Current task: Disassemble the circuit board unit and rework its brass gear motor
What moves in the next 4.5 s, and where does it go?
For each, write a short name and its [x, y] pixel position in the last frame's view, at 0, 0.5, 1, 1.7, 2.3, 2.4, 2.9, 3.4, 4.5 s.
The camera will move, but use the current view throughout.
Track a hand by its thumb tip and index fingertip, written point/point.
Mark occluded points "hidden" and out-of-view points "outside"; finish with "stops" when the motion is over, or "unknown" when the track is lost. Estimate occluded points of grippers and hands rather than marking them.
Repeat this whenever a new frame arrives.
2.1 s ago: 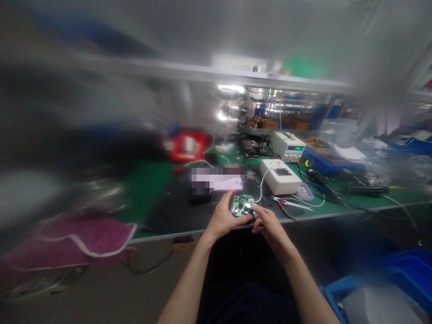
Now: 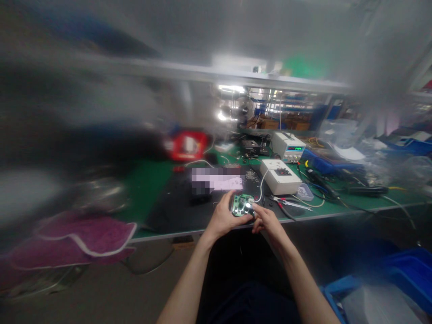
right hand: [252, 205]/[249, 212] [252, 204]/[249, 212] [252, 205]/[249, 212] [252, 205]/[249, 212] [253, 204]/[249, 212] [253, 205]/[249, 212] [252, 204]/[249, 212] [273, 185]/[274, 187] [270, 159]/[272, 159]

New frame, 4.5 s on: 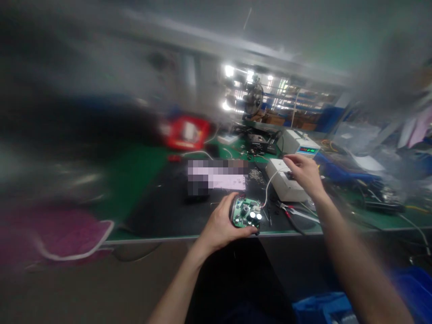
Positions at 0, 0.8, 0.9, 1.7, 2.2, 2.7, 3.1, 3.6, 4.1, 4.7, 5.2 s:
left hand: [255, 230]/[242, 193] [257, 234]/[243, 195] [257, 234]/[243, 195] [258, 235]/[245, 195] [259, 236]/[244, 195] [252, 235]/[245, 196] [258, 239]/[245, 196] stops
right hand: [286, 160]/[287, 159] [274, 220]/[273, 216] [273, 223]/[272, 218] [266, 233]/[263, 229] [264, 229]/[265, 222] [255, 225]/[259, 216] [270, 230]/[267, 217] [270, 230]/[264, 217] stops

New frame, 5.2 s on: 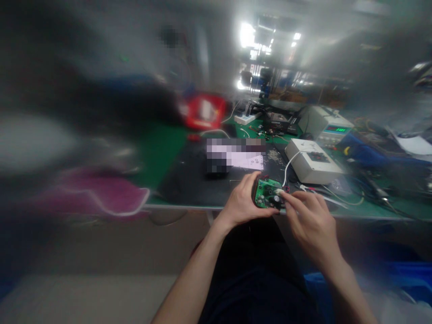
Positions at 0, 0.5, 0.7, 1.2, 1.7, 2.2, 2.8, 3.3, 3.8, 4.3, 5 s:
left hand: [276, 212]/[264, 173] [276, 203]/[260, 172] [276, 202]/[262, 172] [275, 203]/[258, 172] [274, 206]/[260, 172] [275, 210]/[262, 172] [275, 211]/[262, 173] stops
right hand: [288, 206]/[283, 192] [301, 214]/[297, 204] [309, 217]/[299, 209] [309, 217]/[303, 212] [283, 199]/[277, 183] [289, 196]/[283, 183] [284, 192]/[280, 189] [283, 191]/[282, 191] [283, 188]/[281, 192] [283, 189]/[280, 192] [281, 193]/[281, 193]

